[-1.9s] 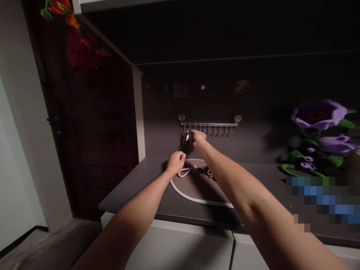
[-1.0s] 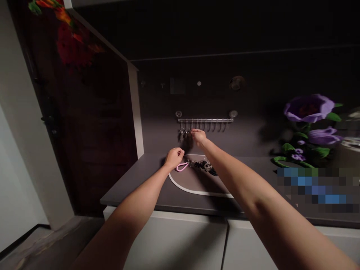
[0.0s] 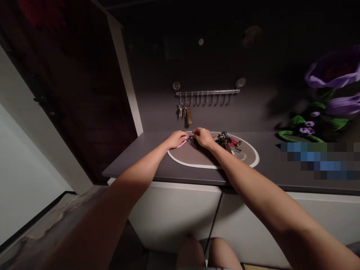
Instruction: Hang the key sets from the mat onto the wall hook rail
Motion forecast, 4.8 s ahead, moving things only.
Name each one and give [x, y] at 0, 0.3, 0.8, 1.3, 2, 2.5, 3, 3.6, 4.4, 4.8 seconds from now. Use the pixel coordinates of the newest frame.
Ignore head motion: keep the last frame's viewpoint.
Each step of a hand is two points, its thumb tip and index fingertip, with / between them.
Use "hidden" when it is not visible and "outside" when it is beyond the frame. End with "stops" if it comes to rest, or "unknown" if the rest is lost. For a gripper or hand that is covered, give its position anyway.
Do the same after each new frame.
key set with pink loop strap: [183, 143] [182, 144] [180, 143] [179, 141] [182, 138] [185, 137] [189, 127] [191, 110] [189, 114] [189, 114]
left hand: [187, 137]/[190, 139] [187, 138]/[188, 140] [187, 136]/[187, 135] [186, 131]/[184, 128] [185, 126]/[181, 123] [186, 126]/[184, 124] [184, 126]/[186, 130] [184, 129]/[185, 132] stops
right hand: [196, 135]/[192, 134] [195, 135]/[191, 134] [194, 135]/[191, 134] [193, 134]/[190, 133] [188, 128]/[189, 129] [190, 125]/[191, 127] [195, 116]/[197, 117] [197, 100]/[197, 101] [195, 105]/[195, 106] [197, 108]/[196, 106]

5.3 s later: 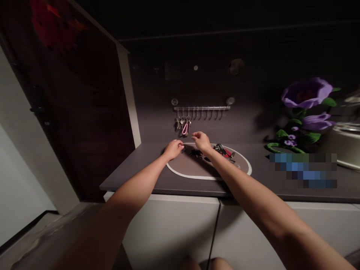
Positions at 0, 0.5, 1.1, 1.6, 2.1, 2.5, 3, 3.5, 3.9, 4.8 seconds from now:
small key on ring: [183, 151] [183, 151] [184, 150] [184, 149] [185, 145] [186, 145] [192, 138] [194, 123] [192, 120] [192, 123]
right hand: [193, 137]/[191, 135] [192, 147]/[190, 146] [191, 148]/[190, 148] [189, 148]/[188, 147] [187, 143]/[186, 144] [188, 141]/[187, 142] [194, 135]/[193, 136] [197, 118]/[195, 119] [196, 115]/[194, 115] unknown

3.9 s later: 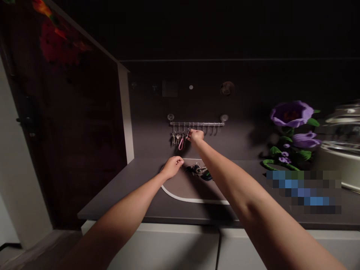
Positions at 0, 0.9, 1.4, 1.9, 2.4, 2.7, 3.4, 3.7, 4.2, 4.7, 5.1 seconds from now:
small black key set: hidden [188, 168] [188, 168] [188, 168] [188, 168] [188, 168] [190, 166] [190, 162] [190, 163] [193, 158] [196, 139]
left hand: [183, 162]/[184, 165] [183, 162]/[183, 165] [180, 163]/[182, 165] [183, 165]/[185, 162] [186, 167]/[187, 167] [186, 166]/[186, 167] [189, 161]/[189, 162] [188, 157]/[188, 158] [189, 156]/[189, 157] [185, 154]/[187, 156] [188, 156]/[189, 162]

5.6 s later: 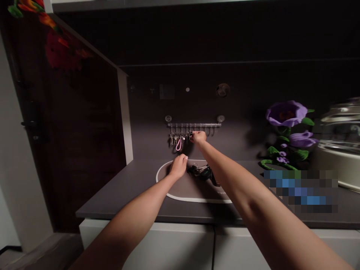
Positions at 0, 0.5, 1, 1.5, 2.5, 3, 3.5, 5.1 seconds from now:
black-headed key set: hidden hidden hidden [191, 170] [191, 170] [189, 171] [189, 167] [195, 156]
left hand: [186, 157]/[187, 162] [186, 157]/[187, 163] [186, 157]/[187, 162] [185, 159]/[187, 162] [186, 167]/[188, 169] [187, 165]/[187, 167] [188, 161]/[188, 162] [191, 162]/[190, 164]
right hand: [192, 132]/[191, 133] [192, 133]/[191, 133] [192, 136]/[190, 136] [193, 142]/[192, 141] [194, 165]/[191, 165] [193, 166]/[190, 165] [192, 166]/[189, 164] [196, 152]/[197, 154]

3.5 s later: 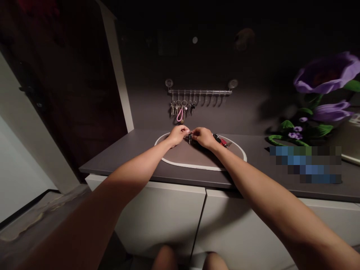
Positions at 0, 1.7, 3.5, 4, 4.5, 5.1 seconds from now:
black-headed key set: [190, 137] [197, 126] hidden [198, 109] stops
right hand: [193, 137]/[191, 135] [199, 122]/[200, 124] unknown

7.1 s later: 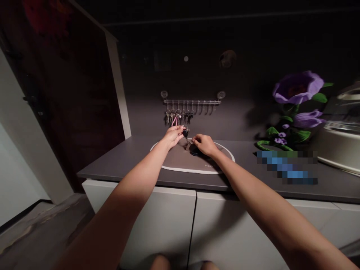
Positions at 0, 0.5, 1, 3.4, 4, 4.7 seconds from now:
large key bunch with fob: [185, 135] [182, 133] [191, 141] [197, 119] stops
left hand: [183, 128]/[184, 128] [180, 123]/[181, 122] [191, 128]/[190, 129] [195, 137]/[193, 137] [198, 139]/[196, 139] [199, 142]/[197, 140]
right hand: [194, 140]/[192, 141] [192, 138]/[191, 139] [193, 132]/[192, 132] [200, 114]/[200, 115] [201, 118]/[201, 116] [203, 123]/[204, 122]

